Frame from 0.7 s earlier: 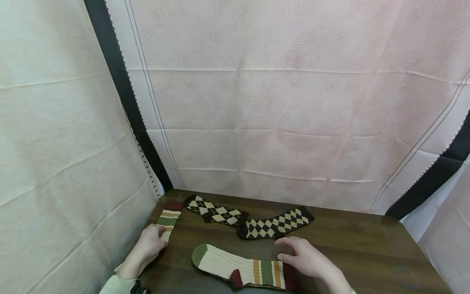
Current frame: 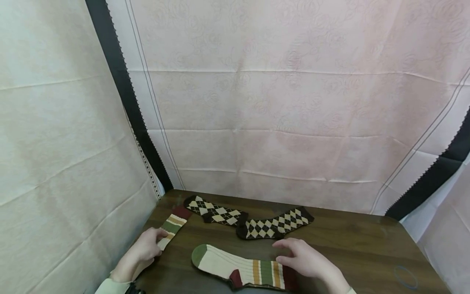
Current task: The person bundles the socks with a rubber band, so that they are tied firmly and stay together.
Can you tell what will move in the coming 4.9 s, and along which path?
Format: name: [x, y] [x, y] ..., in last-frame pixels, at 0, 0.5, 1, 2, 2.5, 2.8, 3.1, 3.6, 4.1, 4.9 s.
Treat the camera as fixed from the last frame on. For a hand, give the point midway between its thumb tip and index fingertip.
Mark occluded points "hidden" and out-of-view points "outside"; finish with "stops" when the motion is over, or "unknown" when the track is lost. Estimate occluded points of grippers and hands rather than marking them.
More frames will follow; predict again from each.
cream sock with green and orange stripes: [159, 241] [160, 243] [167, 242] [182, 236] [187, 236] stops
left hand: [161, 244] [162, 248] [169, 246] [180, 246] [186, 242] [187, 240] [184, 234] [157, 227] [150, 230] [149, 233]
right hand: [272, 253] [258, 251] [242, 245] [227, 236] [226, 239] [227, 243] [228, 243] [229, 235] stops

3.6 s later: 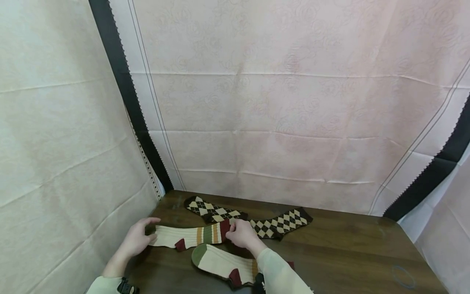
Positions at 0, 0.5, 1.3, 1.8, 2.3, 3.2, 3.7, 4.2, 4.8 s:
cream sock with green and orange stripes: [185, 237] [188, 237] [188, 237] [188, 237] [192, 235] [216, 225] [232, 243] [240, 254] [245, 262]
left hand: [157, 227] [151, 230] [149, 233] [150, 234] [150, 227] [173, 207] [189, 218] [198, 227] [203, 235]
right hand: [229, 235] [229, 231] [228, 233] [227, 232] [230, 224] [260, 221] [277, 240] [288, 252] [293, 265]

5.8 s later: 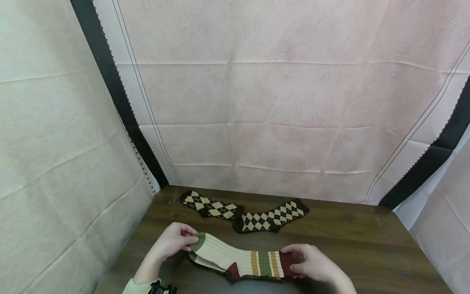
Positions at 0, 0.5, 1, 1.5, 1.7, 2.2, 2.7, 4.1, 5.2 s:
left hand: [197, 239] [195, 243] [194, 246] [192, 249] [191, 248] [191, 249] [192, 248] [233, 219] [236, 223]
right hand: [284, 261] [283, 263] [286, 264] [288, 265] [288, 265] [288, 265] [288, 265] [303, 211] [305, 215]

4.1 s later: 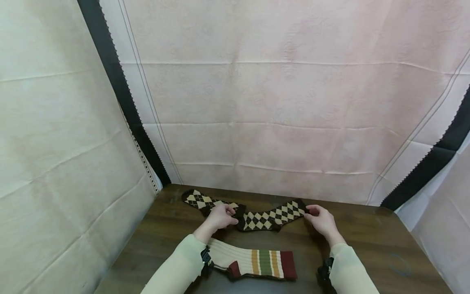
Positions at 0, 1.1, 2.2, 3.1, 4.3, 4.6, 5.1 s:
brown argyle sock with small diamonds: [273, 219] [273, 219] [282, 232] [279, 230] [254, 242] [250, 244] [244, 252]
left hand: [235, 218] [238, 222] [243, 226] [238, 215] [212, 221] [207, 224] [201, 230]
right hand: [304, 211] [306, 215] [319, 228] [320, 225] [299, 241] [295, 245] [289, 253]

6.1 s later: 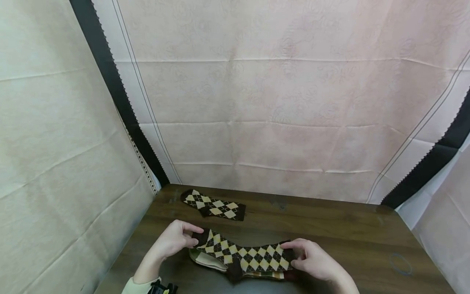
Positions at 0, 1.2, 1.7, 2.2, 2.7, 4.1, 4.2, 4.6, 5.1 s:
left hand: [199, 238] [198, 241] [199, 243] [198, 240] [195, 244] [184, 201] [183, 198] [181, 193] [186, 196]
right hand: [284, 255] [284, 260] [287, 263] [289, 260] [289, 260] [258, 221] [253, 217] [239, 213] [241, 218]

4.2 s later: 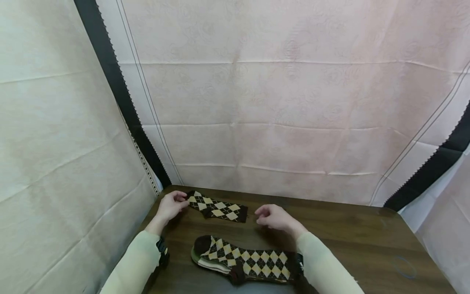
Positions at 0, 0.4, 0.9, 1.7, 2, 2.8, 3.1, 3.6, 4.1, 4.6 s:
brown argyle sock with large diamonds: [214, 207] [214, 208] [216, 209] [226, 220] [226, 220] [232, 216] [236, 222] [244, 242] [246, 253] [247, 260]
left hand: [185, 200] [183, 194] [188, 197] [194, 209] [194, 208] [194, 203] [196, 207] [204, 223] [205, 233] [205, 243]
right hand: [255, 219] [241, 214] [243, 220] [258, 222] [258, 225] [267, 216] [274, 222] [287, 239] [291, 254] [291, 264]

